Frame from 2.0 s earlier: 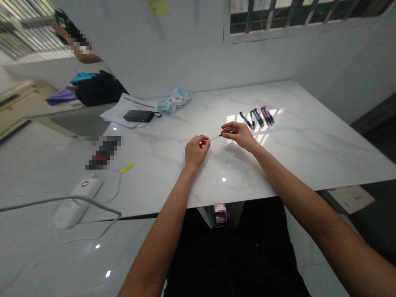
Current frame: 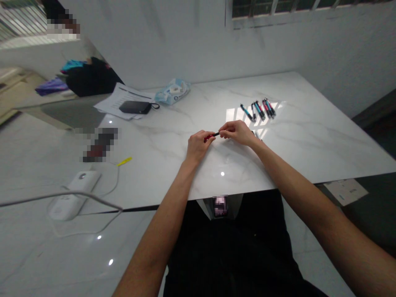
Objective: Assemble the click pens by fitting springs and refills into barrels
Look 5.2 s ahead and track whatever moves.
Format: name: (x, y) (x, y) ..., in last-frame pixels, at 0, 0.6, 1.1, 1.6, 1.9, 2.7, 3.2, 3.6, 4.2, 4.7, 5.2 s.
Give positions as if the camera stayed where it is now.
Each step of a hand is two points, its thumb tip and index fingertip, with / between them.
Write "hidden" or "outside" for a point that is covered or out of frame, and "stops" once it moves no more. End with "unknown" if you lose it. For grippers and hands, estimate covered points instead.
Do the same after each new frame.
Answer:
red pen barrel with refill: (210, 137) (210, 136) (208, 137) (208, 138) (208, 138) (208, 133) (247, 111) (244, 111) stops
black pen grip section: (217, 134) (217, 133) (217, 134) (217, 135) (217, 135) (216, 132) (234, 125) (248, 119) stops
black pen grip section: (253, 134) (253, 134) (253, 134) (253, 134) (253, 134) (253, 134) (253, 134) (253, 134) (251, 134) (254, 129) (228, 140)
left hand: (214, 137)/(216, 134) (214, 138)/(215, 134) (214, 139)/(213, 137) (215, 139)/(214, 138) (214, 139)/(214, 138) (212, 136)/(211, 132) (204, 132)/(207, 131) (203, 133)/(206, 132) (204, 134)/(207, 133) (205, 134)/(208, 133) (226, 143)/(224, 134)
right hand: (218, 132)/(220, 134) (219, 132)/(221, 134) (220, 135)/(219, 133) (220, 135)/(221, 137) (219, 135)/(223, 138) (220, 134)/(222, 134) (249, 119)/(254, 119) (254, 126)/(252, 123) (251, 138)/(247, 131) (252, 134)/(250, 127) (231, 137)/(233, 134)

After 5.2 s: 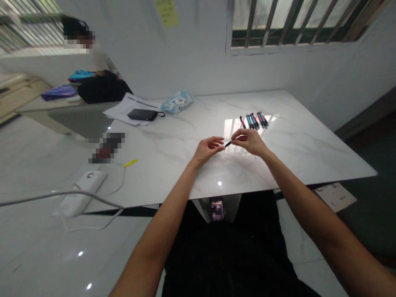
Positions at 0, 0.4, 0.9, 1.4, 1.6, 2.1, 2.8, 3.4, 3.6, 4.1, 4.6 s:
black pen grip section: (228, 144) (222, 144) (219, 141) (219, 142) (219, 142) (219, 142) (216, 140) (211, 142) stops
small metal pen spring: hidden hidden hidden hidden hidden hidden (240, 137) (232, 133) (220, 138) stops
left hand: (226, 148)/(224, 140) (224, 148)/(225, 143) (221, 146)/(221, 143) (221, 145)/(221, 143) (221, 145)/(221, 143) (221, 145)/(220, 143) (216, 142)/(220, 139) (220, 140)/(220, 140) (219, 140)/(217, 140) (219, 141)/(217, 141) (222, 141)/(218, 142)
right hand: (231, 142)/(232, 140) (229, 145)/(230, 140) (249, 142)/(246, 142) (242, 141)/(241, 140) (241, 142)/(239, 143) (254, 134)/(253, 134) (239, 137)/(238, 137) (231, 135)/(231, 133) (219, 139)/(221, 135) (218, 142)/(220, 138) (219, 142)/(221, 139)

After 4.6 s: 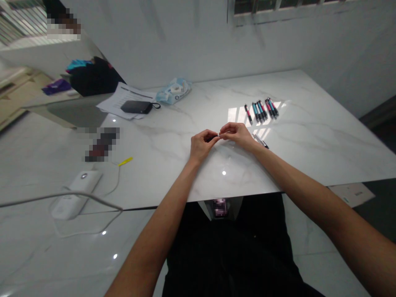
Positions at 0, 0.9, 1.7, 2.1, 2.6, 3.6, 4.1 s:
right hand: (219, 137)/(221, 133) (218, 138)/(219, 136) (220, 135)/(222, 141) (219, 135)/(223, 141) (220, 134)/(224, 143) (221, 134)/(226, 143) (219, 137)/(222, 143)

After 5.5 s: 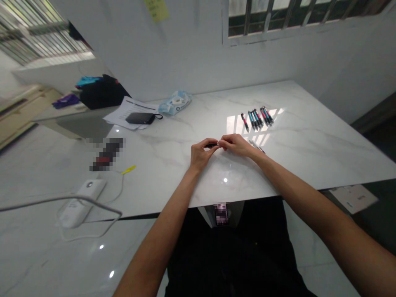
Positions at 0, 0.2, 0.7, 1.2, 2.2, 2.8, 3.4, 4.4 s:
black pen grip section: (212, 145) (211, 145) (212, 146) (212, 146) (205, 136) (208, 138) (209, 139) (211, 140)
left hand: (222, 145)/(218, 143) (222, 145)/(218, 142) (222, 146)/(219, 143) (221, 147)/(218, 140) (208, 134)/(209, 131) (213, 135)/(209, 131) (214, 136)/(210, 132) (216, 139)/(213, 133)
right hand: (219, 142)/(223, 149) (218, 143)/(222, 148) (219, 143)/(224, 149) (219, 144)/(223, 149) (216, 144)/(219, 148) (269, 159)/(253, 138) (266, 158)/(251, 144) (263, 154)/(256, 141)

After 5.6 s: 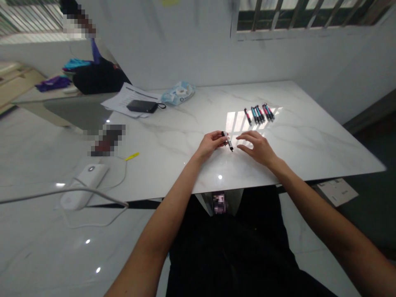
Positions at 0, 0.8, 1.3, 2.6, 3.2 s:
thin pen refill: (254, 138) (254, 138) (253, 138) (228, 132) (228, 133)
right hand: (238, 146)/(234, 139) (256, 146)/(255, 144) (256, 143)/(255, 144) (228, 131)/(229, 127) (229, 133)/(230, 129)

